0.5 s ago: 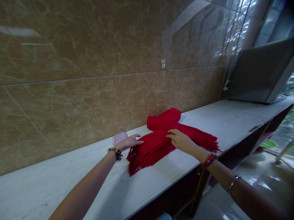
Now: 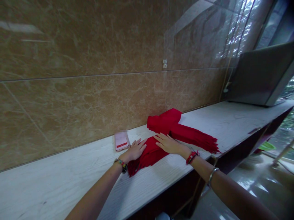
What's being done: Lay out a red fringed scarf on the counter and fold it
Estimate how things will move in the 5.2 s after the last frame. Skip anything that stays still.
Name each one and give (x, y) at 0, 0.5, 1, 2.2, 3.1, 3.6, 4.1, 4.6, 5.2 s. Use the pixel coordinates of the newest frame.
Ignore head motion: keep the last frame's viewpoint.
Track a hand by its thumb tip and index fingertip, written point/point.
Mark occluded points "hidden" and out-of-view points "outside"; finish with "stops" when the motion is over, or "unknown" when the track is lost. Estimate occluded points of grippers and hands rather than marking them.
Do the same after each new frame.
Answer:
red fringed scarf: (149, 154) (150, 156) (148, 161) (107, 173) (103, 174) (115, 164) (79, 180) (57, 197) (72, 192)
left hand: (146, 145)/(146, 140) (154, 143)/(155, 138) (152, 154)/(152, 148) (103, 178)/(102, 164) (93, 180)/(89, 162) (109, 177)/(114, 155) (54, 193)/(73, 172) outside/(41, 195) (61, 206)/(74, 179)
right hand: (157, 144)/(154, 139) (156, 144)/(152, 138) (157, 147)/(154, 138) (116, 169)/(116, 156) (119, 165)/(118, 149) (131, 166)/(127, 164) (135, 165)/(130, 161) (111, 185)/(108, 173) (102, 180)/(102, 167)

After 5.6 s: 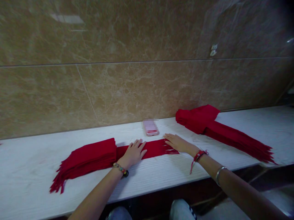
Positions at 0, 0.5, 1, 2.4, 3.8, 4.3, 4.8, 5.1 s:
red fringed scarf: (113, 155) (105, 154) (113, 157) (77, 167) (100, 157) stops
left hand: (146, 151)/(146, 143) (126, 156)/(128, 148) (115, 163)/(122, 151) (116, 169)/(119, 156) (133, 161)/(136, 160) (131, 162)/(136, 161) (141, 153)/(142, 147) (139, 157)/(135, 147)
right hand: (166, 142)/(163, 137) (150, 154)/(145, 147) (151, 155)/(146, 146) (166, 150)/(156, 148) (166, 155)/(159, 154) (167, 156)/(160, 156) (155, 152)/(150, 146) (156, 157)/(154, 145)

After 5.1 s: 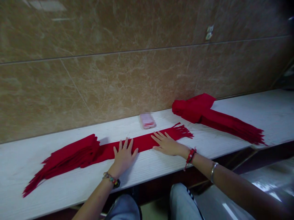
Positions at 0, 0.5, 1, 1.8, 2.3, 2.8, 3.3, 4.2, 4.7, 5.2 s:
red fringed scarf: (98, 153) (98, 153) (99, 152) (98, 152) (98, 157) (98, 155) (94, 156) (122, 147) (123, 147) (120, 149)
left hand: (137, 150)/(132, 141) (138, 141)/(134, 134) (141, 141)/(137, 135) (142, 140)/(139, 132) (44, 169)/(44, 173) (49, 169)/(53, 169) (39, 152)/(45, 157) (110, 154)/(111, 144) (107, 151)/(115, 145) (108, 152)/(115, 147)
right hand: (153, 149)/(151, 137) (151, 141)/(149, 133) (177, 129)/(173, 124) (166, 138)/(163, 130) (101, 148)/(102, 149) (57, 171)/(63, 164) (53, 157)/(48, 152) (147, 137)/(147, 127) (140, 138)/(137, 139) (135, 148)/(129, 148)

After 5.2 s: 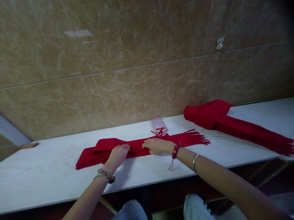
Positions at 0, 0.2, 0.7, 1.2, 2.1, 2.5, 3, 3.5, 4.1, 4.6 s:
red fringed scarf: (136, 149) (137, 147) (135, 148) (137, 146) (141, 146) (138, 146) (137, 147) (136, 147) (135, 147) (140, 145)
left hand: (125, 151)/(130, 147) (125, 151)/(130, 148) (127, 145)/(128, 144) (120, 146)/(127, 141) (129, 148)/(140, 145) (124, 146)/(131, 143) (121, 147)/(131, 143) (120, 151)/(130, 146) (165, 148)/(167, 140) (179, 142)/(181, 142)
right hand: (150, 149)/(144, 148) (168, 144)/(165, 145) (145, 147)/(141, 143) (187, 127)/(181, 125) (194, 147)/(186, 146) (191, 142)/(181, 139) (189, 135)/(182, 134) (191, 138)/(182, 136) (198, 140)/(189, 137) (204, 134)/(199, 137)

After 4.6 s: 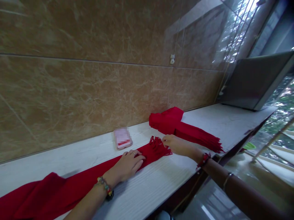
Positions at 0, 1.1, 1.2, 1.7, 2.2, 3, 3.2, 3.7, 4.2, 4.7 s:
red fringed scarf: (87, 182) (90, 182) (90, 181) (90, 183) (87, 183) (85, 184) (84, 185) (84, 185) (81, 188) (79, 188)
left hand: (143, 163)/(146, 159) (144, 162)/(146, 152) (144, 162)/(146, 152) (143, 162)/(145, 152) (143, 162)/(146, 152) (143, 162)/(146, 153) (143, 161)/(146, 153) (135, 171)/(135, 164) (129, 170)/(132, 168) (131, 172)/(131, 176)
right hand: (167, 146)/(163, 149) (158, 141)/(158, 144) (160, 139)/(158, 142) (161, 140)/(161, 143) (162, 141)/(162, 144) (156, 147)/(153, 150) (162, 143)/(161, 146) (152, 160)/(150, 160) (156, 159)/(154, 160) (153, 162)/(152, 162)

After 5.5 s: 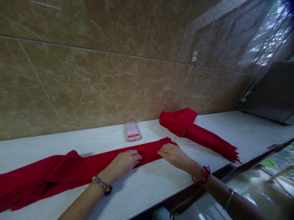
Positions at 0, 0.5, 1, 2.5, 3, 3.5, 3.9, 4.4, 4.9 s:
red fringed scarf: (92, 167) (92, 167) (92, 168) (95, 168) (101, 169) (105, 167) (90, 173) (87, 174) (85, 174)
left hand: (138, 160)/(142, 161) (138, 163)/(140, 165) (141, 164)/(147, 165) (103, 179)/(98, 161) (53, 170)/(56, 158) outside outside outside outside
right hand: (161, 154)/(158, 155) (162, 158)/(161, 160) (162, 155)/(159, 158) (143, 158)/(142, 146) (120, 175)/(118, 158) unknown

